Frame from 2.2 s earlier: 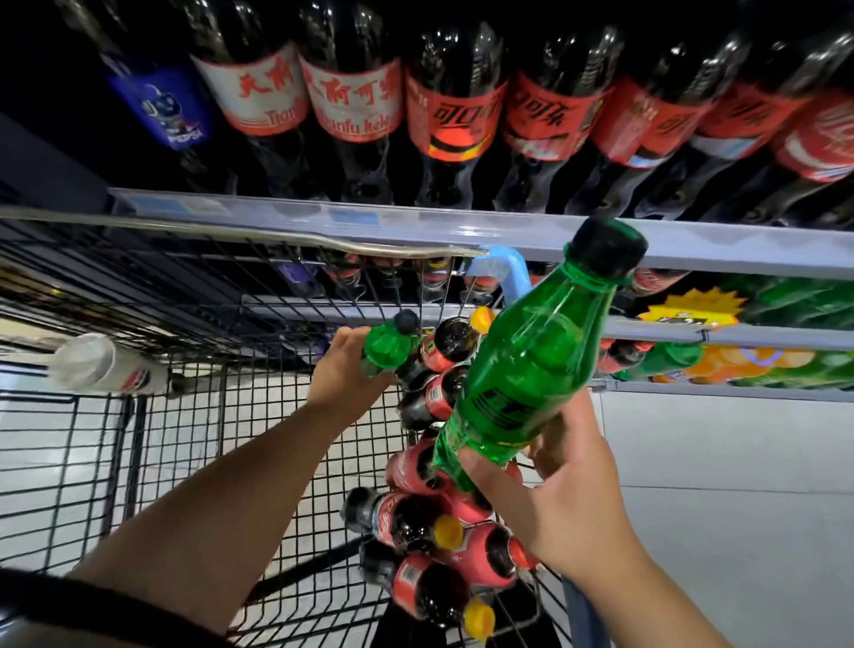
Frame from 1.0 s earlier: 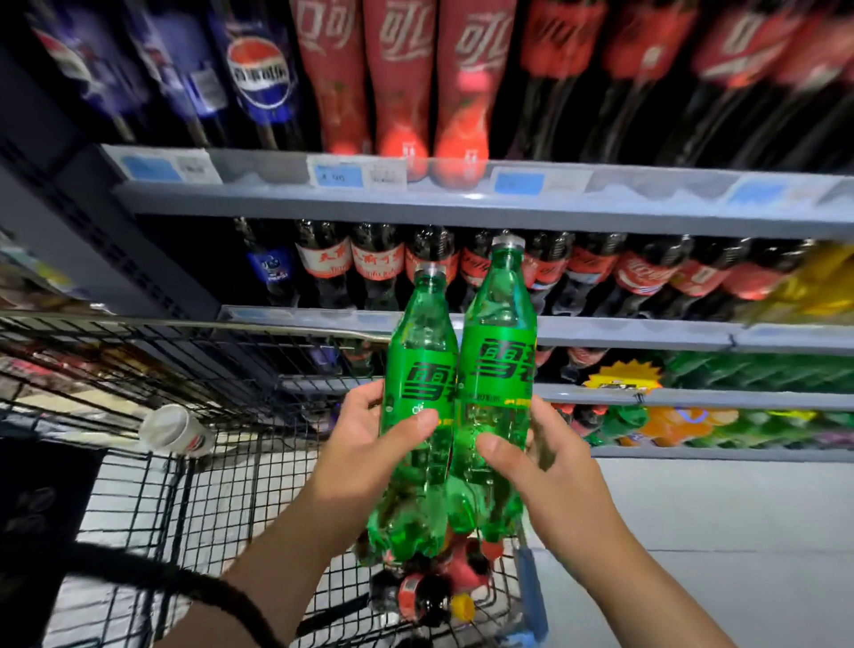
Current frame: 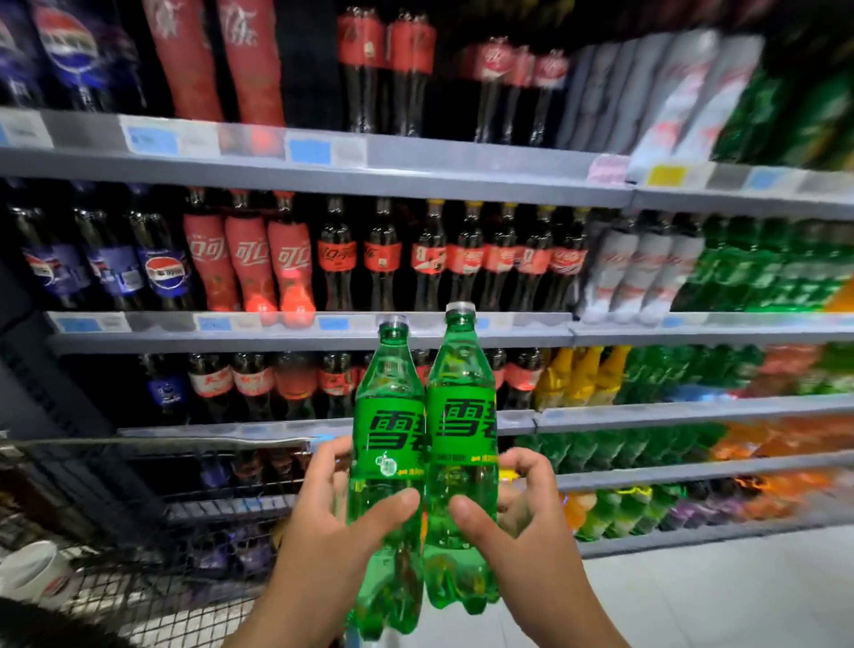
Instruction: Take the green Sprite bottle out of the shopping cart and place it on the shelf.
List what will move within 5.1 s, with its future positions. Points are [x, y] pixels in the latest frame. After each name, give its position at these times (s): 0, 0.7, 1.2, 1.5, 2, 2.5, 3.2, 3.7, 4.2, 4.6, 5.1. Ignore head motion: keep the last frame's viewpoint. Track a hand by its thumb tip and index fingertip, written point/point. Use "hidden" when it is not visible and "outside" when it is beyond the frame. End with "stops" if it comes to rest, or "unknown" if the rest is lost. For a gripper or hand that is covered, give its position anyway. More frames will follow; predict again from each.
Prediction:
green Sprite bottle with black cap: [388, 474] outside outside [799, 134] [849, 84] outside outside [818, 95] [796, 97] stops
green Sprite bottle with black cap: [462, 458] outside outside outside outside outside [850, 96] [795, 107] [800, 104] [814, 103] [810, 104]
left hand: [417, 514]/[387, 450] [752, 470]/[637, 365] [754, 310]/[678, 228] [733, 217]/[705, 158] [812, 145]/[782, 92] [831, 119]/[816, 66] [773, 140]/[766, 109] [752, 134]/[726, 102] [729, 135]/[697, 110] [727, 137]/[692, 119] [724, 147]/[706, 115]
right hand: [452, 508]/[491, 460] outside [841, 347]/outside [825, 243]/outside outside [837, 137]/outside [784, 151]/[813, 139] [755, 146]/[764, 128] [747, 157]/[765, 155] [760, 152]/[766, 151] [764, 149]/[770, 146]

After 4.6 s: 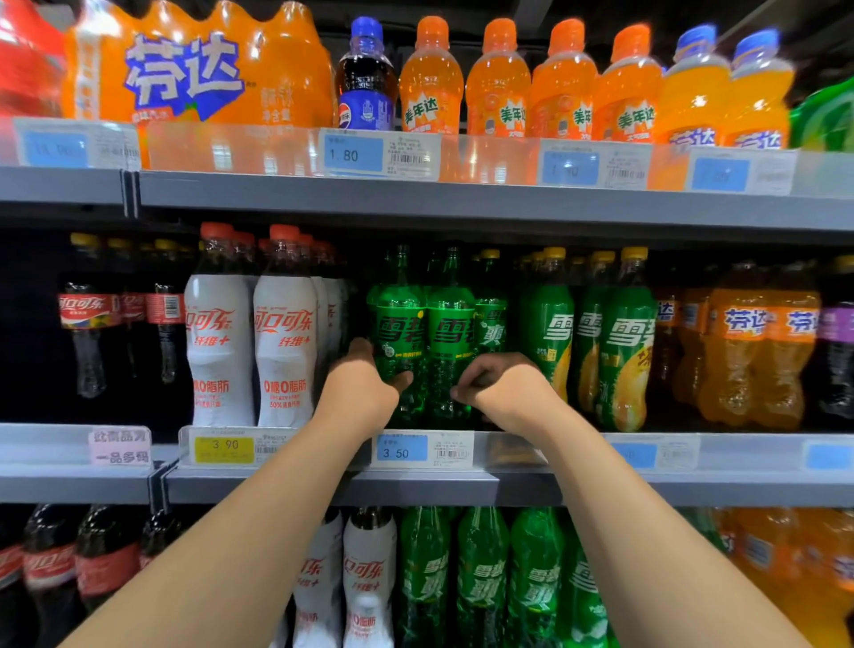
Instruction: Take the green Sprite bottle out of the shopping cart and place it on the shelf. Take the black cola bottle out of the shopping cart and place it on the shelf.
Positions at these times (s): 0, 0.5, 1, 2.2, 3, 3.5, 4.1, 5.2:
left hand: [409, 372]/[369, 350] [406, 385]/[374, 346] [401, 381]/[389, 376] unknown

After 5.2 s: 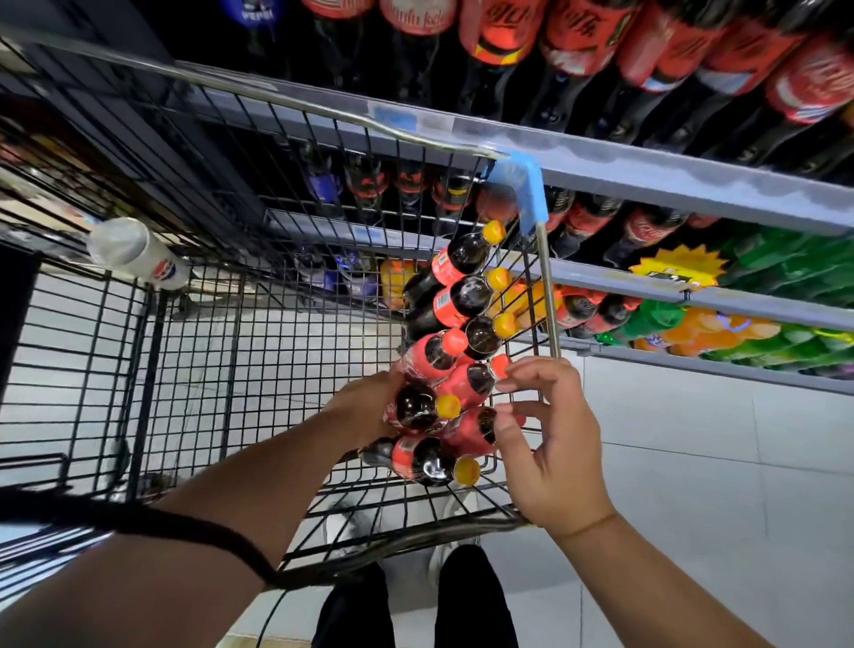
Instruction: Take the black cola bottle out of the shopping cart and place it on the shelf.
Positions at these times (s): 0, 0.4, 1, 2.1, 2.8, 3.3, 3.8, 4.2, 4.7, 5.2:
black cola bottle with yellow cap: [411, 406] [396, 403] [428, 358] [425, 348] [468, 360] [485, 348] [481, 346] [485, 351] [600, 335] hidden
black cola bottle with yellow cap: [416, 458] [416, 458] [416, 458] [416, 458] [416, 458] [421, 467] [399, 437] [311, 370] [393, 332] hidden
left hand: [403, 425]/[407, 381] [389, 437]/[406, 384] [423, 380]/[422, 344] [427, 357]/[432, 318] [450, 385]/[444, 331] [400, 488]/[413, 450] [385, 471]/[401, 426] [330, 390]/[308, 342] [422, 304]/[455, 279] unknown
right hand: [506, 409]/[509, 376] [484, 413]/[499, 379] [438, 452]/[449, 406] [449, 440]/[461, 390] [465, 411]/[501, 384] [477, 396]/[516, 378] [476, 395]/[510, 379] [477, 401]/[516, 393] [588, 426]/[666, 420] unknown

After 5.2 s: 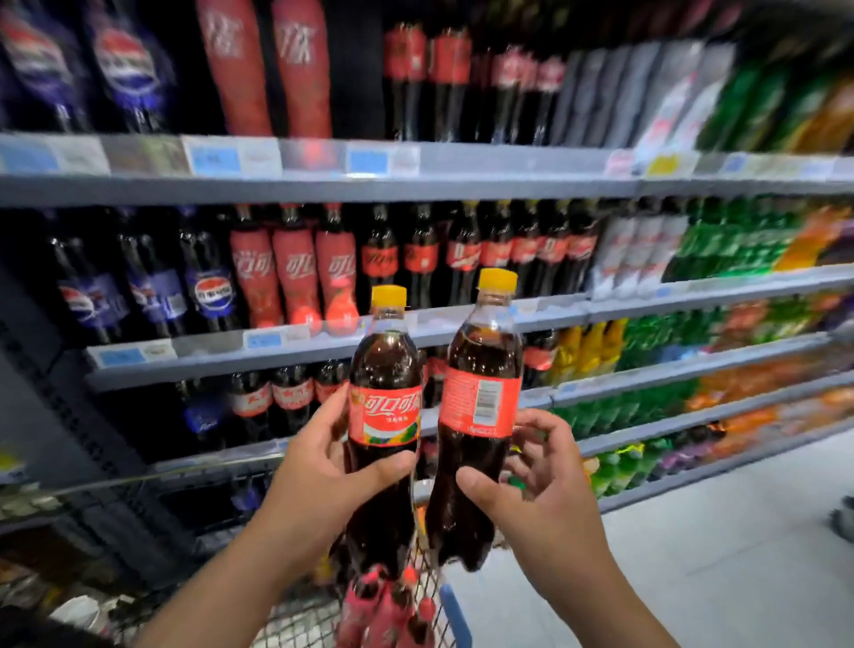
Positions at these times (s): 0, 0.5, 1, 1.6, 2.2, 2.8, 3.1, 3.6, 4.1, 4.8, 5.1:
black cola bottle with yellow cap: [475, 420] [693, 343] [826, 137] [665, 59] [596, 88] [578, 91] [584, 89] [590, 84] [578, 85] [583, 79] [591, 76]
black cola bottle with yellow cap: [383, 434] [602, 311] [707, 110] [625, 42] [581, 80] [548, 83] [554, 82] [562, 77] [558, 75] stops
left hand: [418, 471]/[380, 385] [593, 370]/[563, 291] [676, 160]/[639, 95] [607, 90]/[605, 43] [571, 114]/[562, 75] [550, 106]/[522, 81] [553, 107]/[528, 89] [553, 111]/[561, 76] [559, 123]/[561, 80] [551, 118]/[551, 93] [544, 114]/[553, 91]
right hand: [461, 484]/[501, 424] [654, 430]/[659, 330] [757, 187]/[815, 128] [619, 91]/[661, 63] [568, 114]/[597, 96] [561, 118]/[584, 89] [574, 115]/[598, 85] [582, 113]/[587, 95] [578, 120]/[575, 95] [581, 118]/[584, 93] [581, 118]/[582, 97]

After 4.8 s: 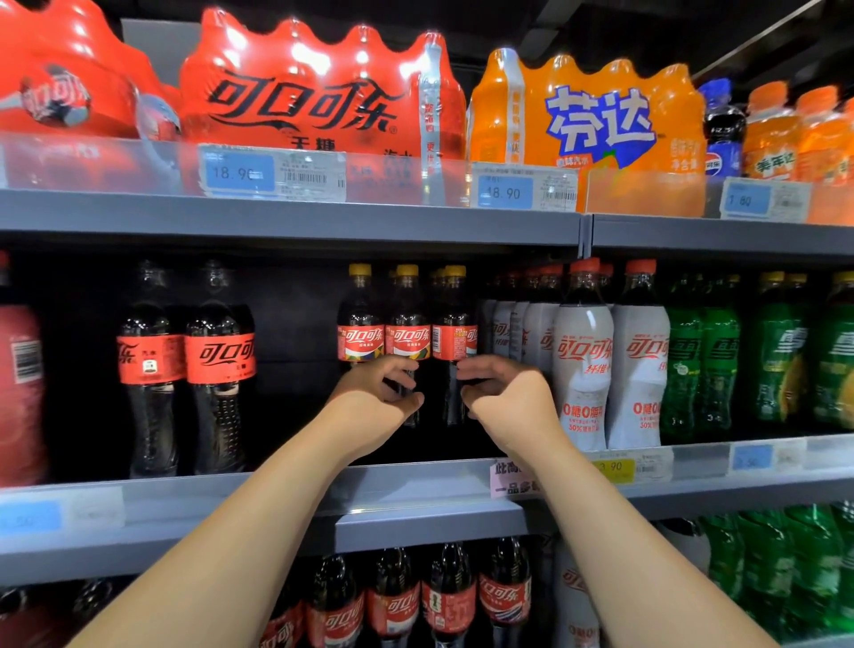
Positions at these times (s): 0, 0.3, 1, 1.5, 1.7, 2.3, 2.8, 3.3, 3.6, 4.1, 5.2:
left hand: [418, 395]/[418, 362] [407, 391]/[414, 362] [387, 411]/[366, 359] [369, 409]/[360, 377] [358, 409]/[346, 375] outside unknown
right hand: [465, 392]/[455, 366] [457, 398]/[447, 374] [431, 401]/[437, 361] [449, 389]/[449, 366] [452, 399]/[449, 369] outside unknown

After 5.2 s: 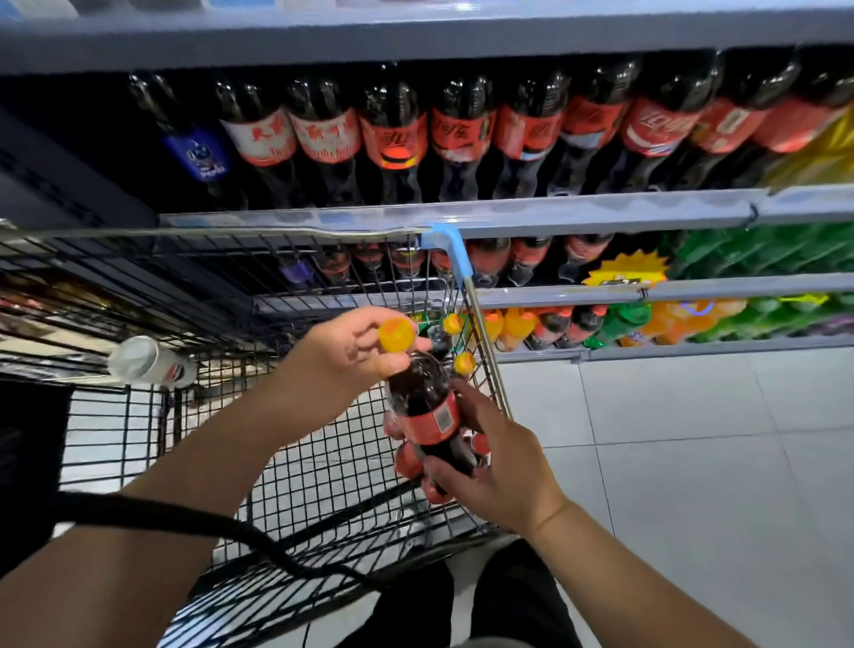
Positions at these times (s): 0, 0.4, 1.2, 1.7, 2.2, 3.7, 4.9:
black cola bottle with yellow cap: [427, 412] [449, 421] [457, 426] [455, 418] [483, 387] outside hidden
black cola bottle with yellow cap: [438, 342] [433, 343] [424, 343] [369, 318] [289, 289] outside hidden
left hand: [400, 365]/[413, 335] [433, 362]/[452, 320] [448, 346]/[442, 335] [361, 296]/[345, 278] [206, 195]/[232, 199] unknown
right hand: [425, 460]/[450, 375] [429, 447]/[458, 388] [435, 444]/[468, 389] [431, 441]/[463, 386] [447, 407]/[483, 345] unknown

